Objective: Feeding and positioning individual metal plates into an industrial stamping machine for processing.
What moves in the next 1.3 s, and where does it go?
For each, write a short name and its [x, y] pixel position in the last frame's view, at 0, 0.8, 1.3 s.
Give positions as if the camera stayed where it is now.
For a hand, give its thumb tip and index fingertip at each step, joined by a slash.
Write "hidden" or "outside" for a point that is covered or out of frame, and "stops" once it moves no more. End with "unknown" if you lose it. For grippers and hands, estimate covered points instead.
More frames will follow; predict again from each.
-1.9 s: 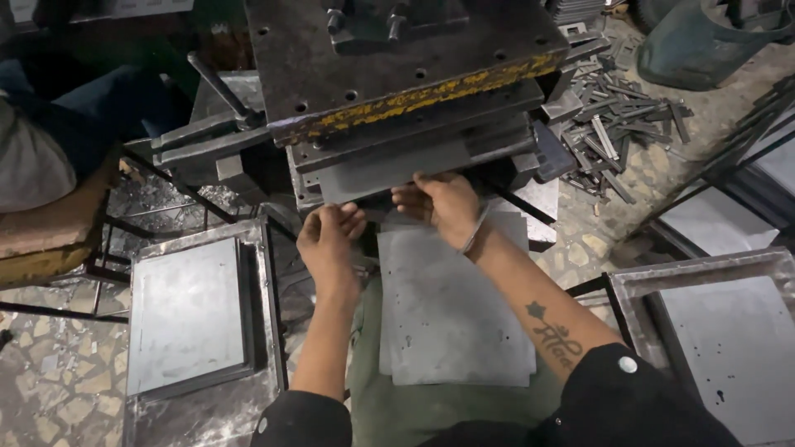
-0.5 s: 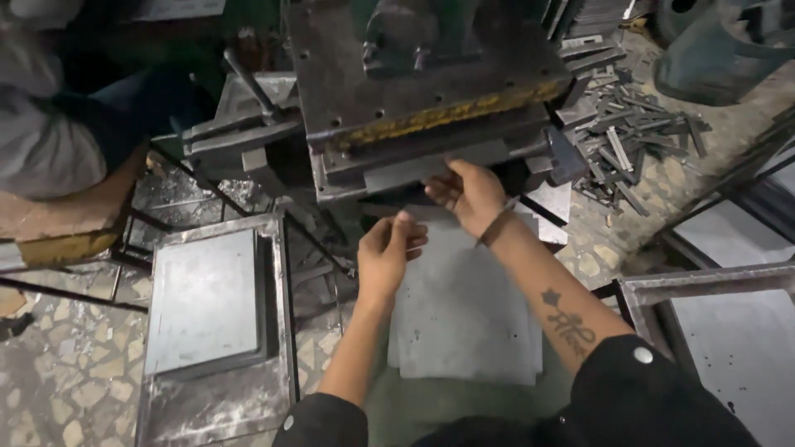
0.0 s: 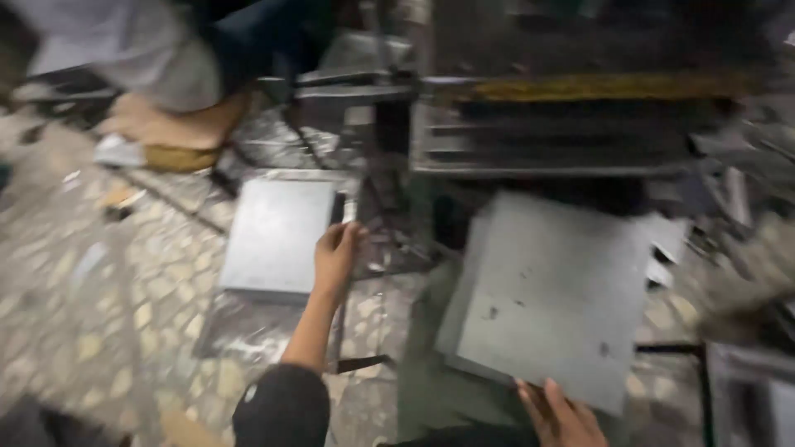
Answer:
stack of punched metal plates: [528, 296] [550, 301] [543, 288]
left hand: [352, 227]/[357, 227] [503, 269]/[498, 263] [514, 260]/[483, 253]
right hand: [557, 390]/[554, 372] [607, 316]/[603, 319] [592, 294]/[596, 299]

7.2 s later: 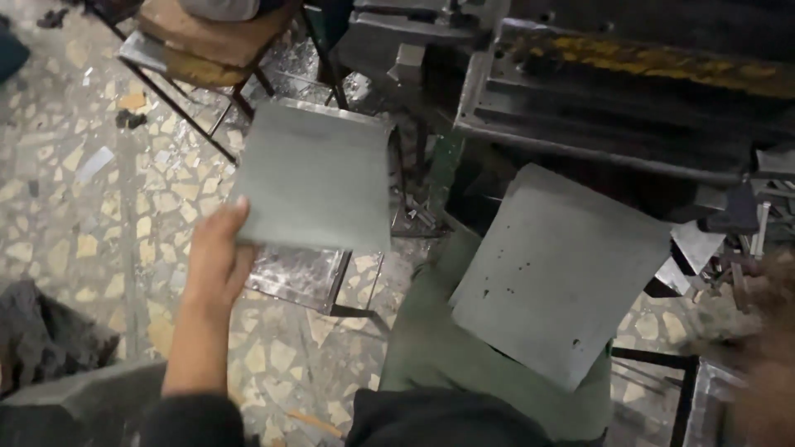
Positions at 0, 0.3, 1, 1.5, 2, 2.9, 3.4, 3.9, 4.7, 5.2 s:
grey metal plate: [316, 178] [397, 219] [548, 147] [544, 143] [554, 152] [565, 150] [564, 157] [569, 184] [548, 309] [548, 309]
grey metal plate: hidden [293, 194] [293, 194] [293, 194] [293, 194] [293, 194] [293, 194] [293, 194] [293, 194] [325, 213]
left hand: [261, 231]/[248, 207] [315, 272]/[326, 267] [467, 166]/[476, 169] [472, 148]/[482, 155] [486, 153]/[497, 157] [491, 154]/[502, 161] [493, 154]/[503, 162] [495, 207]/[500, 206] [331, 186]/[317, 168] [355, 274]/[336, 246]
right hand: [670, 388]/[628, 372] [512, 338]/[503, 317] [566, 174]/[564, 185] [565, 160]/[562, 167] [578, 164]/[575, 170] [599, 167]/[601, 177] [601, 165]/[601, 172] [598, 221]/[584, 231] [565, 383]/[540, 389] [561, 385]/[535, 391]

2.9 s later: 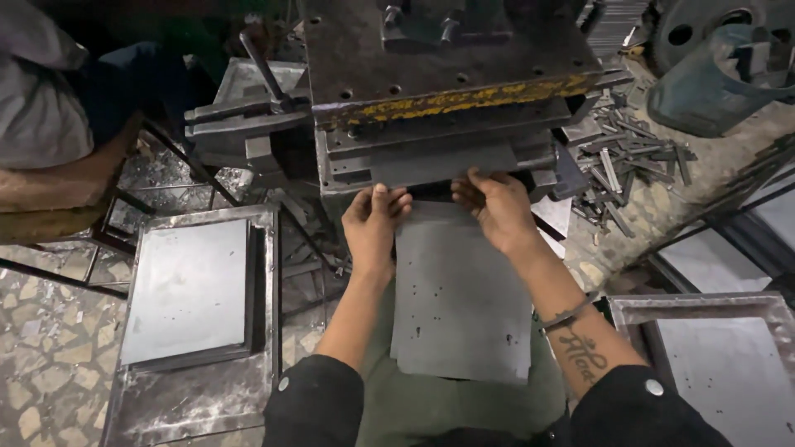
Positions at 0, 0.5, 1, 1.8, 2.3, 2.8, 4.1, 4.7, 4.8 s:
grey metal plate: [442, 160] [443, 167] [453, 190] [477, 304] stops
grey metal plate: [188, 291] [188, 291] [188, 291] [188, 291] [238, 291] [286, 283] [451, 164] stops
left hand: [376, 187]/[388, 189] [378, 186]/[389, 190] [394, 233]/[400, 230] [238, 261]/[218, 248] [296, 337]/[266, 316] [225, 387]/[235, 348] [383, 189]/[393, 193] stops
right hand: [471, 168]/[476, 175] [472, 167]/[475, 172] [481, 217]/[473, 230] [511, 365]/[494, 379] [507, 369]/[489, 383] [476, 379]/[460, 382] [470, 164]/[471, 170] [476, 166]/[478, 171] [476, 165]/[478, 172]

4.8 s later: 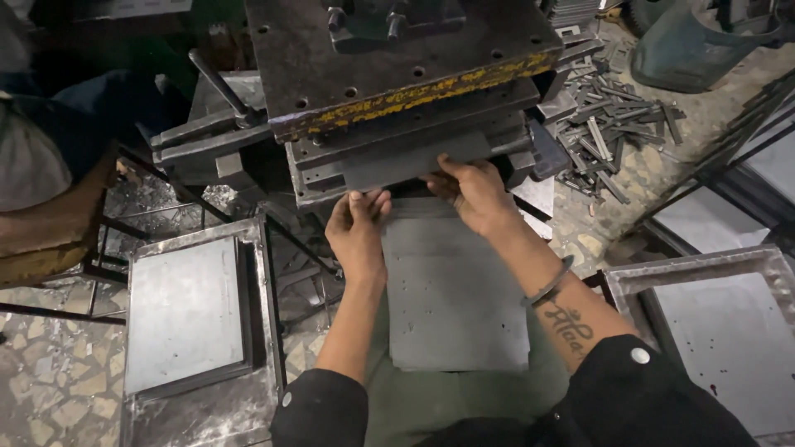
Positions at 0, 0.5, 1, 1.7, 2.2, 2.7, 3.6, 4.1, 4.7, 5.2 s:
grey metal plate: [415, 160] [419, 165] [445, 229] [457, 294] stops
grey metal plate: [185, 314] [185, 314] [185, 314] [161, 322] [401, 225] [396, 163] [405, 164] [413, 158] [425, 158] [427, 158]
grey metal plate: hidden hidden hidden hidden [176, 315] [176, 315] [176, 315] [200, 316] [204, 319] [206, 319]
left hand: [350, 194]/[360, 191] [356, 236]/[370, 243] [184, 289]/[167, 294] [104, 418]/[136, 399] [352, 287]/[374, 276] [337, 196]/[343, 195] [198, 267]/[205, 264] [272, 351]/[222, 343] [270, 365]/[226, 346] [264, 360]/[232, 341]
right hand: [441, 157]/[447, 163] [439, 156]/[447, 166] [497, 302]/[495, 315] [482, 353]/[469, 363] [448, 282]/[433, 287] [415, 165]/[420, 173] [430, 166]/[429, 171] [439, 166]/[434, 168] [446, 164]/[444, 164] [446, 163]/[447, 166]

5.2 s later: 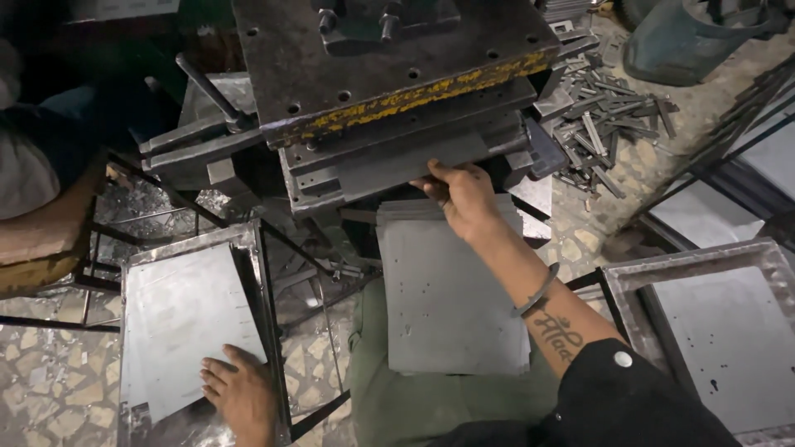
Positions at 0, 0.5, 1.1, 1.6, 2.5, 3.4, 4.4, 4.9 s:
grey metal plate: [412, 165] [415, 170] [451, 285] [431, 314] [431, 314] [431, 314] hidden hidden
grey metal plate: [195, 329] [195, 331] [149, 318] [378, 249] [392, 161] [399, 163] [462, 274] [451, 294]
left hand: [256, 367]/[223, 350] [260, 353]/[226, 347] [121, 390]/[115, 369] [305, 331]/[317, 298] [323, 197]/[337, 195] [328, 194]/[338, 190] [392, 358]/[385, 345] [264, 325]/[217, 316]
right hand: [435, 165]/[435, 168] [435, 167]/[433, 170] [497, 357]/[487, 361] [439, 337]/[426, 326] [412, 160]/[414, 166] [419, 157]/[421, 163] [506, 358]/[490, 374] [507, 346]/[494, 359]

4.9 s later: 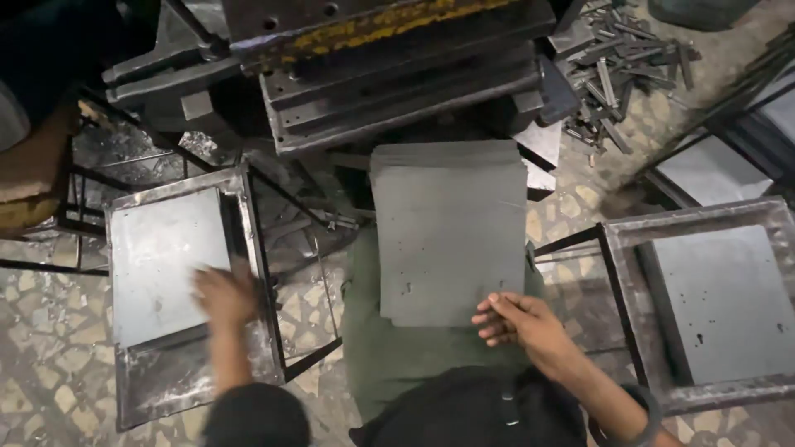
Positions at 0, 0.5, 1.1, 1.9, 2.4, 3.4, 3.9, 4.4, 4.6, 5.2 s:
grey metal plate: [170, 266] [183, 273] [220, 270] [389, 105] [391, 105] [379, 95] [365, 86] [352, 78] [347, 75] [386, 109]
left hand: [251, 273]/[203, 262] [243, 314]/[220, 292] [161, 375]/[167, 349] [314, 155]/[324, 153] [330, 147]/[339, 146] [371, 134]/[382, 133] [279, 115]/[294, 100] [308, 110]/[326, 104] [313, 124]/[329, 119] [315, 144]/[325, 145]
right hand: [497, 299]/[482, 311] [478, 294]/[465, 307] [452, 312]/[440, 320] [413, 125]/[403, 138] [431, 121]/[425, 129] unknown

